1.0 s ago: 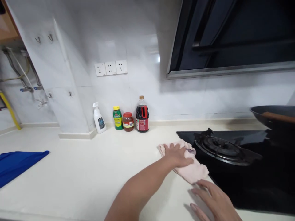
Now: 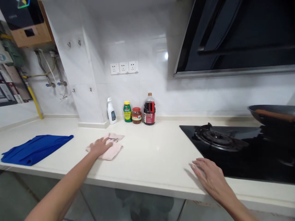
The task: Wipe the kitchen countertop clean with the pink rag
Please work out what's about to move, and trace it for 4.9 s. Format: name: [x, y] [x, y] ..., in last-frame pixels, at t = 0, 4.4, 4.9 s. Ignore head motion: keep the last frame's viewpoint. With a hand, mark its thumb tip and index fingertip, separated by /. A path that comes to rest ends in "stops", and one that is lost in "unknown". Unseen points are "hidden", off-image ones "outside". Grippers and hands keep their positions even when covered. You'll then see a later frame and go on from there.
pink rag: [107, 147] [132, 187] [119, 179]
left hand: [112, 142]/[110, 138] [134, 188]/[123, 182] [106, 202]/[110, 185]
right hand: [194, 168]/[193, 164] [161, 205]/[156, 190] [111, 189]/[111, 176]

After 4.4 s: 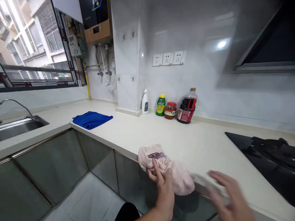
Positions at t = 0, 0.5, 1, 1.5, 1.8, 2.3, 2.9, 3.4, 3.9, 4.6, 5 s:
pink rag: [165, 168] [152, 157] [165, 161] outside [224, 183] [206, 175] outside [218, 179] outside outside outside
left hand: [168, 168]/[155, 161] [145, 168]/[145, 158] [146, 158]/[146, 154] [164, 146]/[162, 147] [165, 147]/[163, 147] [159, 147]/[158, 146] [160, 146]/[157, 144] [160, 147]/[157, 144] [175, 154]/[172, 149] stops
right hand: [198, 191]/[195, 177] [143, 163]/[145, 153] [164, 171]/[162, 160] outside [210, 194]/[219, 180] [208, 191]/[209, 176] outside [217, 198]/[222, 180] outside unknown

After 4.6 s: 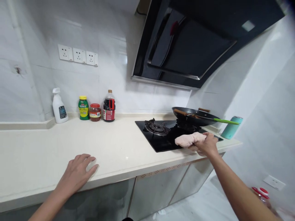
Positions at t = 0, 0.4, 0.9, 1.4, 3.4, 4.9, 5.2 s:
pink rag: [170, 148] [173, 143] [149, 143] [150, 152] [126, 126] [112, 137] [109, 159]
left hand: [95, 165]/[95, 161] [95, 165]/[94, 161] [95, 165]/[95, 161] [94, 165]/[94, 161] [93, 167]/[95, 161] [90, 162]/[91, 158] [88, 161]/[89, 157]

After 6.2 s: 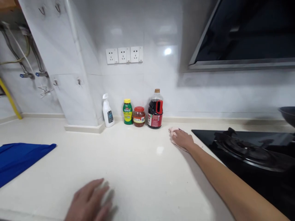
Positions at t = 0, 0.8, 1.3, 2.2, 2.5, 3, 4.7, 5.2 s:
pink rag: [175, 136] [121, 137] [77, 168] [148, 144] [117, 149] outside outside outside
left hand: [93, 203]/[99, 186] [64, 190]/[66, 180] [59, 188]/[58, 173] [63, 187]/[65, 178] [63, 187]/[65, 179] [59, 187]/[64, 179] unknown
right hand: [174, 136]/[173, 134] [118, 139]/[118, 131] [75, 179]/[68, 169] [146, 145]/[145, 138] [115, 153]/[113, 145] outside outside outside

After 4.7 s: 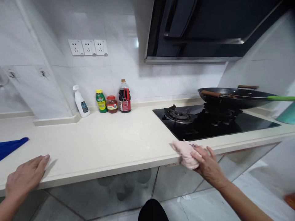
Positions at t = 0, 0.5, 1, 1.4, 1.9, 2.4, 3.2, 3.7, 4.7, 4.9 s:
pink rag: [190, 154] [196, 153] [128, 169] [65, 184] [29, 195] [38, 196] [99, 182] [24, 196] [102, 182] [66, 188]
right hand: [191, 161]/[189, 155] [197, 161]/[197, 149] [132, 178]/[125, 168] [64, 190]/[50, 184] [40, 201]/[30, 188] [132, 161]/[127, 153] unknown

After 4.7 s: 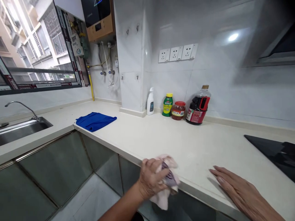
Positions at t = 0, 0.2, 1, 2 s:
pink rag: [165, 178] [136, 161] [168, 180] [167, 193]
left hand: [169, 183]/[168, 171] [136, 161]/[138, 154] [169, 185]/[168, 179] [164, 187]/[154, 177]

